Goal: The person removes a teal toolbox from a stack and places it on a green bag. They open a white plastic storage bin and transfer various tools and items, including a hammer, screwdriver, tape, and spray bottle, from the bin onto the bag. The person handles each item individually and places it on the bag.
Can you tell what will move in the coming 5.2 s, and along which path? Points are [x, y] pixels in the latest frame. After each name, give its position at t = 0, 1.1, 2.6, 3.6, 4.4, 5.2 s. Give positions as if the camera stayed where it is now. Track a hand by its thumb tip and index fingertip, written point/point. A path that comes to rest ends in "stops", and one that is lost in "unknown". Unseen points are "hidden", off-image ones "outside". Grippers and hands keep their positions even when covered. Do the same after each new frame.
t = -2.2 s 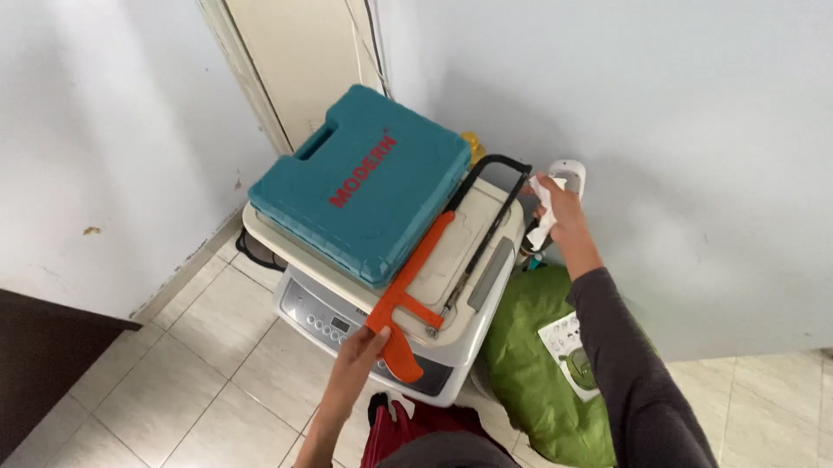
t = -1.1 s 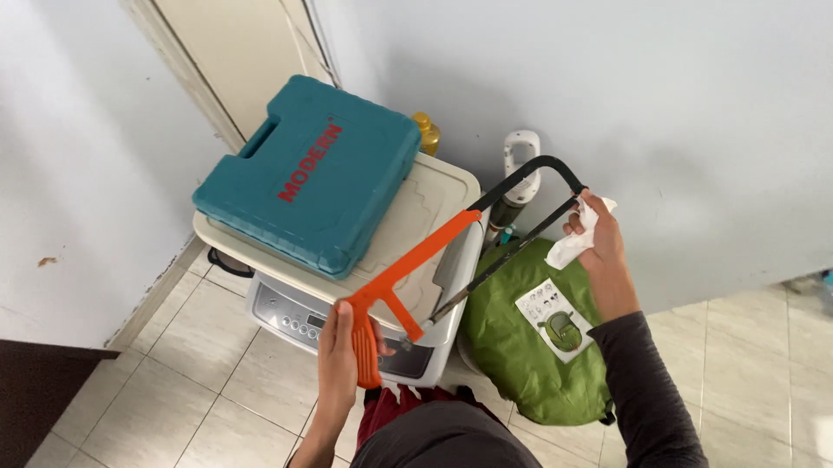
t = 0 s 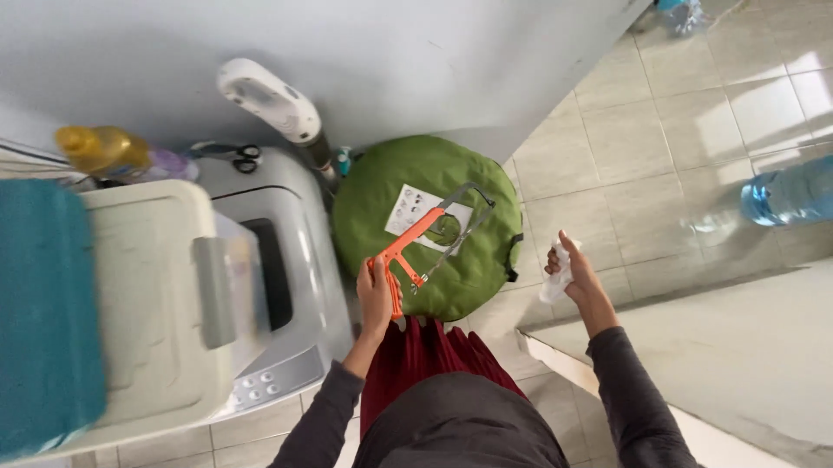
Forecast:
flat white tissue: [558, 270] [390, 215] hidden hidden hidden [291, 180]
teal toolbox: [42, 312] [42, 312] [42, 312] [43, 288] [182, 232] [466, 178]
left hand: [378, 258]/[388, 265] [361, 289]/[355, 273] outside outside outside [422, 152]/[402, 163]
right hand: [563, 229]/[554, 250] [385, 213]/[393, 202] [80, 234]/[102, 226] [18, 269]/[77, 269] [239, 225]/[260, 240] [510, 156]/[512, 175]

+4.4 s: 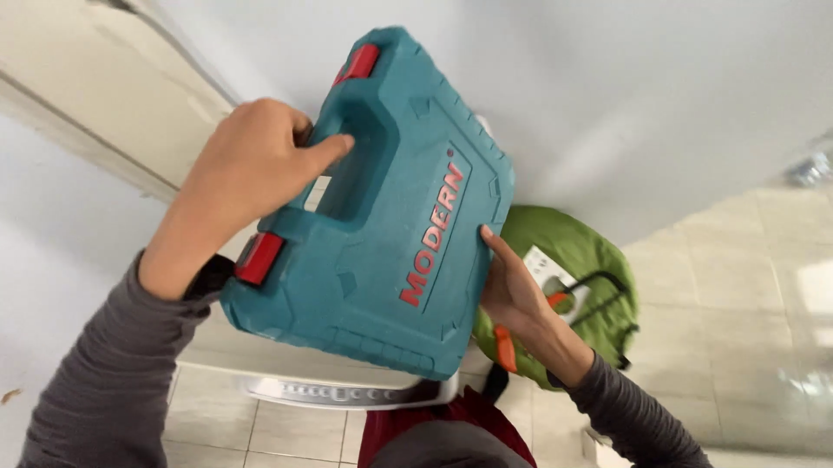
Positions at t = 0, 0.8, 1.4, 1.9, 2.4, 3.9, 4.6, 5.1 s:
teal toolbox: [391, 221] [585, 236] [538, 268] [539, 268] [543, 275] stops
left hand: [349, 142]/[291, 185] [551, 207]/[526, 213] [499, 267]/[478, 266] [524, 264]/[500, 263] [576, 296]/[578, 267] [413, 294]/[413, 255] [387, 289]/[372, 246] [167, 314]/[134, 303]
right hand: [485, 222]/[459, 242] [641, 229]/[629, 248] [575, 242]/[577, 250] [580, 232]/[587, 248] [531, 217]/[514, 221] [414, 248]/[435, 294] [443, 241]/[413, 257] [350, 185]/[361, 204]

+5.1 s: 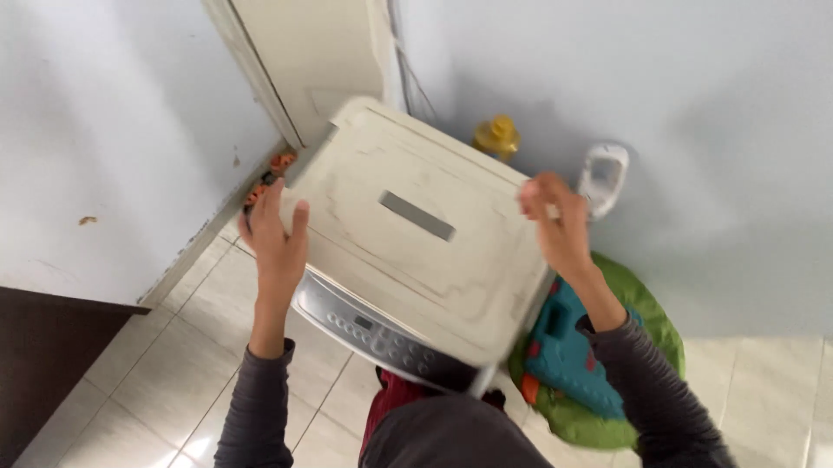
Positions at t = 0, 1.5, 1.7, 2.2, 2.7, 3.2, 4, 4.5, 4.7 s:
cream storage bin lid: [418, 221] [418, 221] [418, 221] [418, 221] [425, 219] [451, 157] [530, 75] [498, 111] [494, 120]
left hand: [306, 204]/[284, 181] [301, 166]/[320, 188] [292, 155]/[306, 172] [298, 159]/[302, 162] [312, 166]/[310, 167] [307, 102]/[302, 99] [388, 44]/[387, 26] [377, 84]/[377, 76] [378, 97]/[379, 92]
right hand: [528, 185]/[521, 204] [281, 110]/[289, 125] [334, 110]/[325, 102] [560, 258]/[581, 243] [545, 285]/[551, 274] [596, 250]/[609, 230] [663, 173]/[688, 149] [611, 192]/[629, 175] [598, 198]/[615, 180]

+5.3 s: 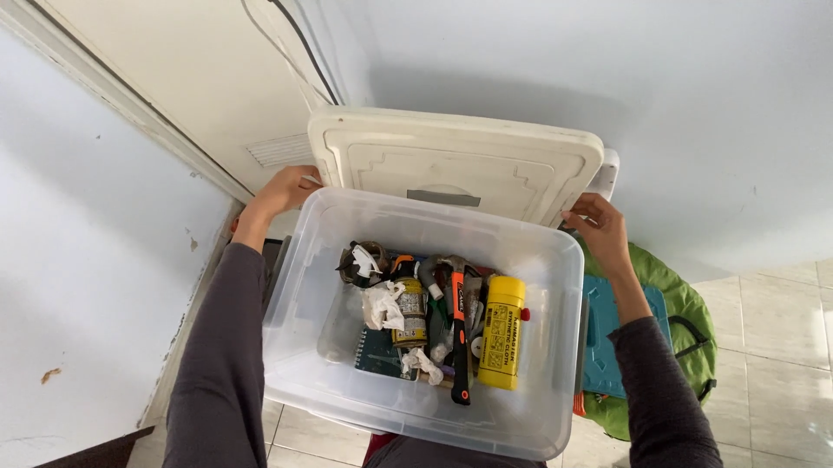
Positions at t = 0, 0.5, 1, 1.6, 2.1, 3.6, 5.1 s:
crumpled white tissues: [381, 307] [381, 307] [381, 307] [372, 315] [390, 315] [611, 320] [603, 266]
left hand: [326, 191]/[323, 186] [311, 197]/[315, 180] [337, 344]/[337, 320] [318, 379]/[308, 349] [315, 382]/[316, 356] [373, 377]/[372, 354] [592, 355]/[583, 320]
right hand: [563, 217]/[570, 200] [578, 210]/[587, 189] [484, 288]/[476, 267] [374, 318]/[393, 305] [397, 303]/[403, 295] [646, 323]/[606, 297] [603, 275]/[597, 277]

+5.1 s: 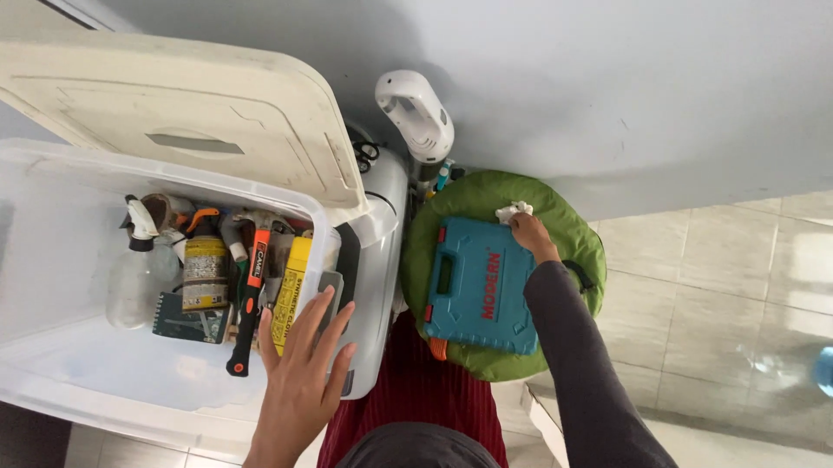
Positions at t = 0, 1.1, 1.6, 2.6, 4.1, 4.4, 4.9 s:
yellow plastic canister: [292, 292] [292, 292] [301, 297] [312, 291] [484, 301] [476, 290] [489, 290]
left hand: [352, 350]/[349, 308] [76, 353]/[74, 323] [33, 370]/[32, 348] [28, 380]/[37, 356] [97, 339]/[114, 320] [91, 340]/[111, 319] [84, 344]/[104, 324]
right hand: [513, 222]/[509, 223] [251, 354]/[225, 340] [306, 273]/[309, 265] [321, 285]/[293, 291] [461, 303]/[497, 297] [461, 285]/[490, 300] [470, 265]/[504, 273]

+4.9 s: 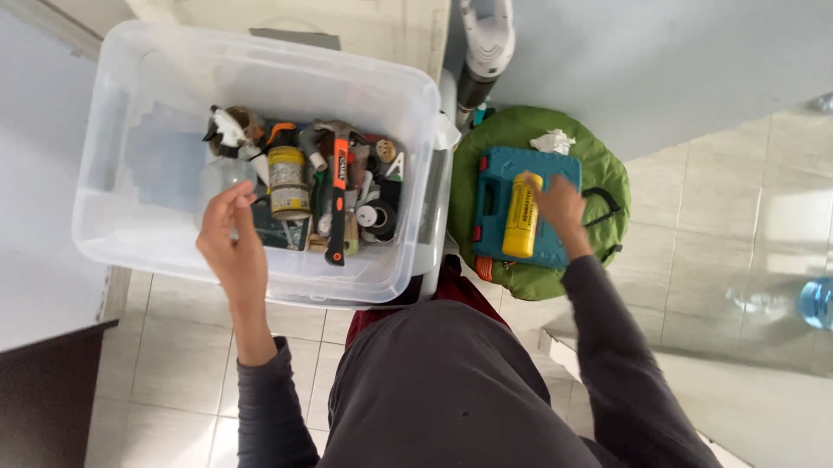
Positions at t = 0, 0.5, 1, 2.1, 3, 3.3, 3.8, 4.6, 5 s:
orange and black hammer: [338, 192] [338, 192] [350, 194] [362, 168] [588, 201] [583, 226] [548, 223] [551, 236] [551, 236]
left hand: [238, 196]/[251, 182] [232, 213]/[229, 197] [215, 216]/[218, 194] [218, 209]/[226, 188] [365, 198]/[381, 178] [413, 198]/[424, 181] [421, 195]/[430, 179] [273, 207]/[280, 188] [242, 221]/[243, 206]
right hand: [522, 179]/[549, 190] [351, 139]/[339, 126] [339, 194]/[357, 190] [349, 157]/[367, 179] [592, 215]/[587, 207] [572, 230]/[583, 228] [542, 225]/[552, 227] [555, 172]/[576, 177] [348, 186]/[352, 176]

